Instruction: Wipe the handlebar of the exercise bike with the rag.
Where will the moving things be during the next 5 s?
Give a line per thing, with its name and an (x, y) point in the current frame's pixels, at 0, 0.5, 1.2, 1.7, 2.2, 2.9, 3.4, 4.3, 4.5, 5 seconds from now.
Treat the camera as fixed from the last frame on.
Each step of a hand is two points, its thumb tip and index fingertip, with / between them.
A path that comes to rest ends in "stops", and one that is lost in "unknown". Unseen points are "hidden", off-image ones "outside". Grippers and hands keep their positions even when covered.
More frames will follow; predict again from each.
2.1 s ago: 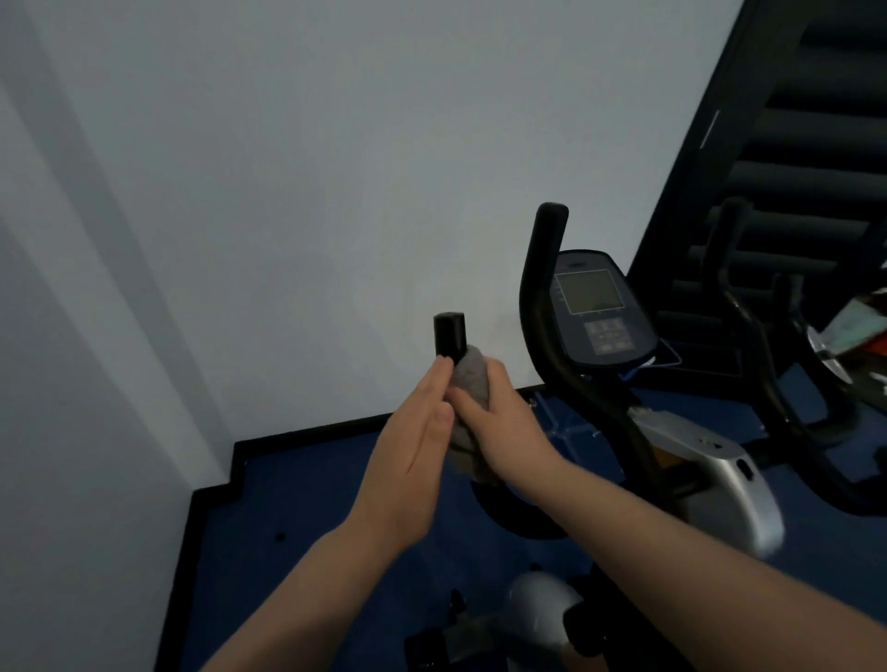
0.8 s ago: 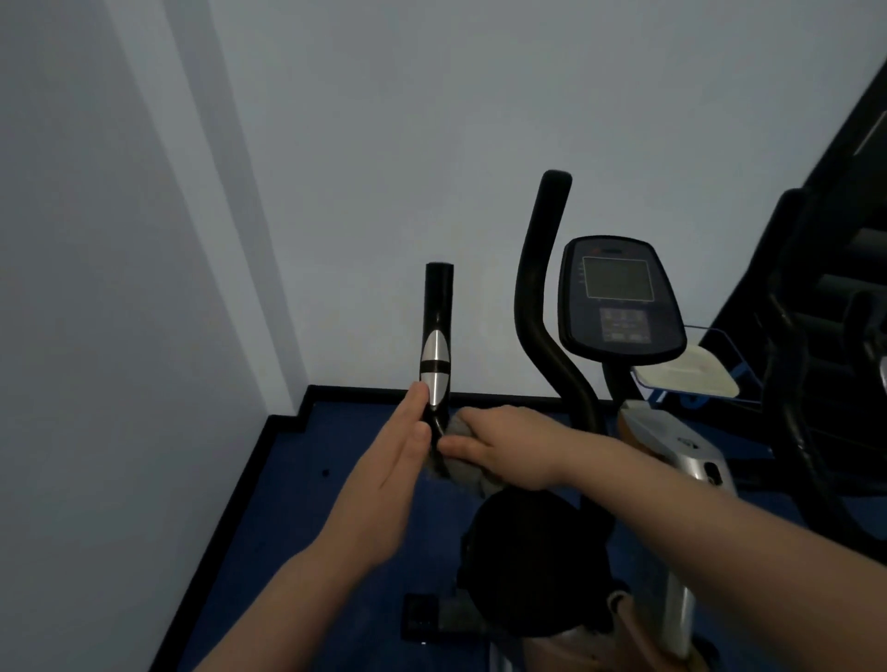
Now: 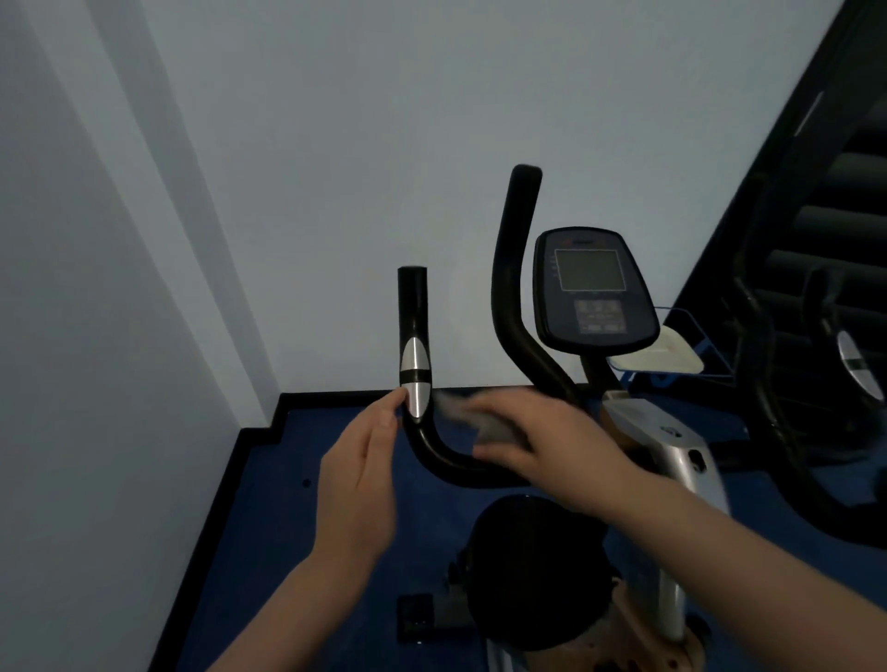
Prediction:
gray rag: (485, 423) (437, 437) (426, 419) (410, 338) (427, 303) (425, 371) (443, 442) (505, 458) (472, 455) (442, 441)
left hand: (386, 412)/(408, 387) (381, 381)/(406, 362) (375, 349)/(397, 314) (386, 292)/(406, 255) (380, 294)/(402, 256) (379, 371)/(397, 327) (398, 386)/(406, 345) (422, 431)/(427, 377) (424, 430)/(425, 377) (403, 421)/(430, 384)
right hand: (471, 442)/(456, 398) (426, 451)/(446, 446) (399, 426)/(432, 426) (388, 348)/(425, 308) (416, 295)/(422, 300) (406, 377)/(417, 385) (430, 454)/(451, 445) (501, 480)/(483, 444) (454, 479)/(469, 448) (418, 467)/(437, 448)

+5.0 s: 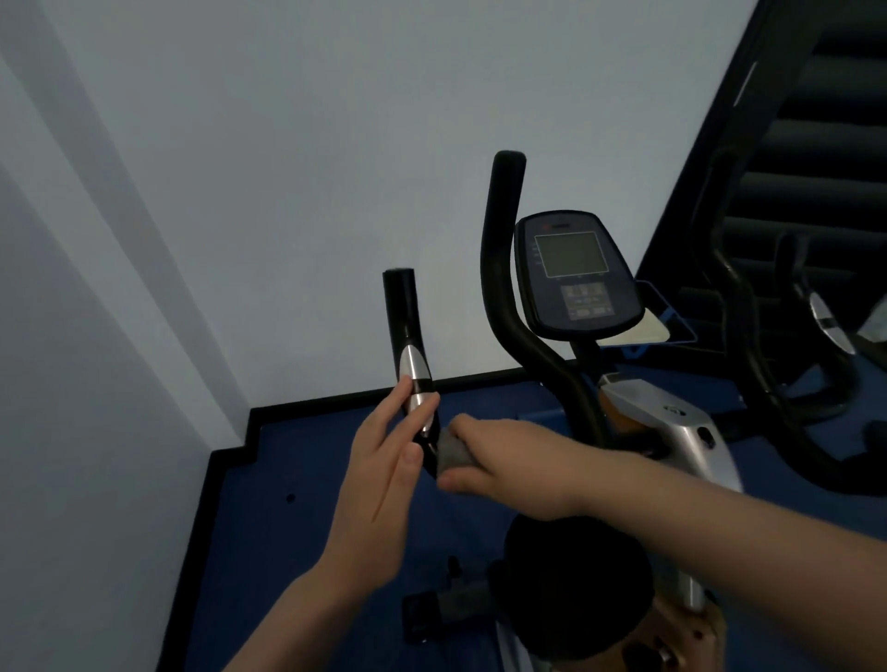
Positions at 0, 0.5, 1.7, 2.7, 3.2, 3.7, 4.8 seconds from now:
gray rag: (453, 452) (437, 434) (410, 308) (458, 289) (487, 238) (488, 210) (475, 204)
left hand: (413, 439)/(435, 394) (403, 428)/(427, 381) (371, 288)/(395, 257) (411, 243)/(427, 249) (425, 219)/(438, 276) (437, 235)/(424, 282) (423, 251)/(417, 284)
right hand: (433, 484)/(447, 459) (404, 450)/(432, 452) (381, 305)/(400, 306) (465, 268)/(458, 291) (490, 257)/(487, 234) (490, 224)/(493, 198) (477, 224)/(478, 195)

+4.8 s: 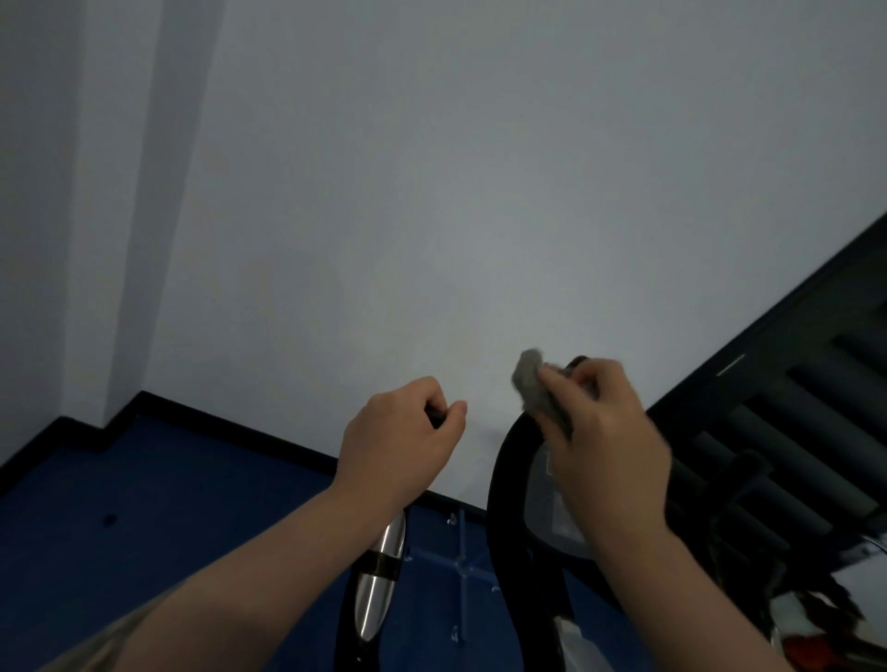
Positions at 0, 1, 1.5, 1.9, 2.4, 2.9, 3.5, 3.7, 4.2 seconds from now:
gray rag: (536, 387) (511, 418) (527, 408) (521, 420) (557, 371) (557, 363) (496, 441) (537, 381) (507, 420)
left hand: (460, 398)/(436, 428) (460, 398)/(438, 428) (459, 396)/(439, 426) (458, 396)/(439, 426) (458, 397)/(439, 429) (458, 397)/(441, 427) (460, 397)/(442, 426) (461, 398)/(441, 425) (437, 449)/(420, 385)
right hand: (528, 406)/(544, 380) (498, 427)/(510, 417) (508, 404)/(521, 401) (507, 420)/(513, 413) (549, 381)/(551, 372) (552, 380)/(554, 367) (498, 455)/(504, 433) (539, 385)/(545, 369) (510, 438)/(512, 417)

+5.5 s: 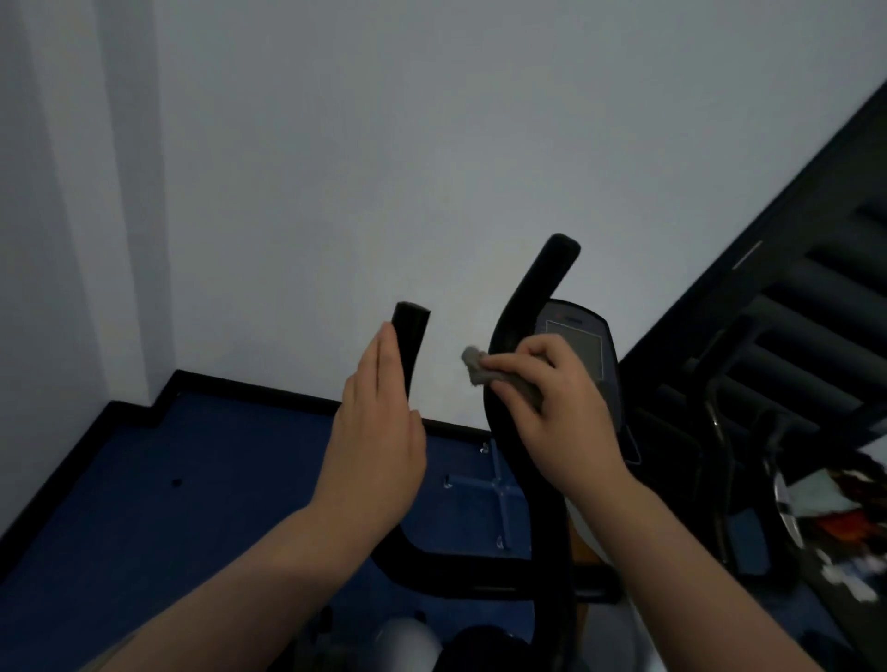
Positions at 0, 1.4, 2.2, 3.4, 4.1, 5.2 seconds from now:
gray rag: (489, 371) (537, 327) (516, 359) (557, 485) (567, 541) (579, 566)
left hand: (415, 401)/(384, 318) (438, 408)/(430, 323) (435, 411)/(432, 331) (457, 495)/(423, 414) (449, 521)/(433, 430) (461, 503)/(472, 444)
right hand: (495, 381)/(486, 361) (537, 321)/(550, 302) (518, 378)/(508, 364) (569, 487)/(560, 461) (571, 558)/(559, 527) (572, 575)/(580, 554)

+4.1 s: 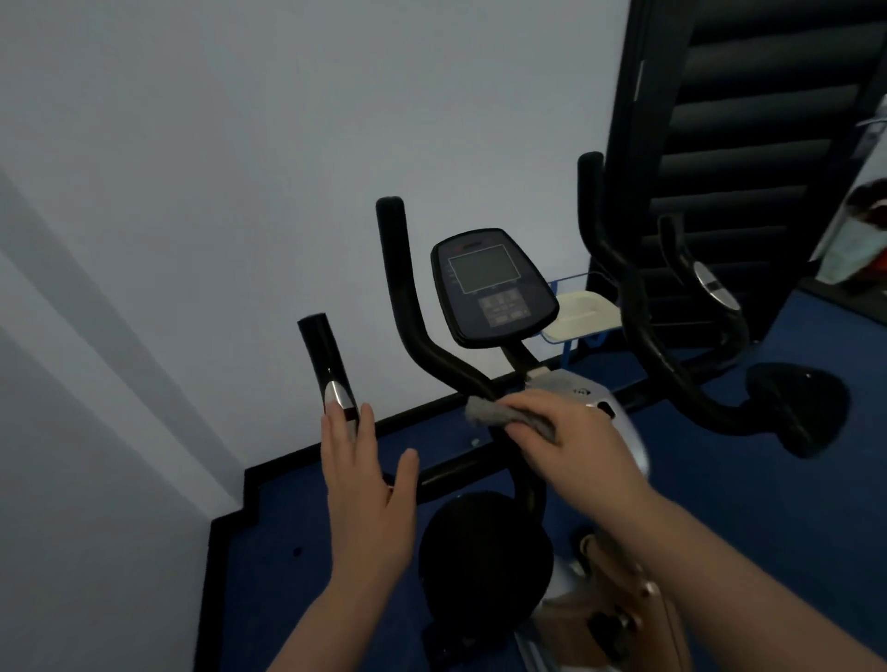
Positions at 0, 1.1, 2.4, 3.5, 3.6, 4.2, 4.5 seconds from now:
gray rag: (499, 413) (514, 424) (541, 431) (385, 464) (402, 452) (366, 444) (356, 419)
left hand: (410, 447)/(363, 394) (405, 430)/(405, 388) (404, 429)/(400, 387) (371, 474)/(360, 422) (371, 471)/(357, 420) (350, 450)/(350, 392) (316, 414)/(330, 365)
right hand: (507, 422)/(489, 407) (512, 433)/(512, 416) (549, 439)/(545, 437) (389, 471)/(388, 467) (414, 454)/(401, 448) (357, 450)/(368, 455) (339, 426)/(350, 427)

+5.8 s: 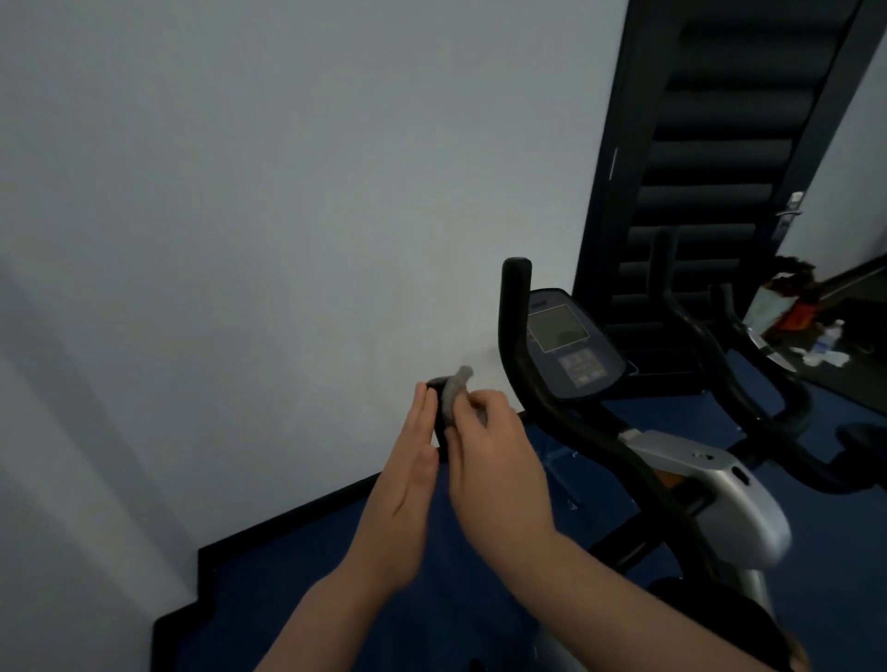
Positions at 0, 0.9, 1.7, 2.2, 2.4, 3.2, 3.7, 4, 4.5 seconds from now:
gray rag: (456, 392) (476, 423) (473, 418) (516, 514) (531, 546) (596, 545) (572, 574) (549, 560) (474, 414)
left hand: (434, 442)/(428, 388) (454, 448)/(435, 395) (456, 448)/(442, 394) (477, 518)/(460, 453) (467, 519)/(459, 456) (544, 547)/(514, 481) (545, 536)/(508, 480) (529, 562)/(500, 498) (487, 473)/(447, 424)
right hand: (449, 433)/(444, 397) (475, 406)/(475, 435) (474, 432)/(468, 440) (524, 544)/(509, 528) (549, 576)/(525, 541) (609, 563)/(588, 541) (581, 594)/(556, 576) (549, 582)/(531, 565) (456, 409)/(458, 389)

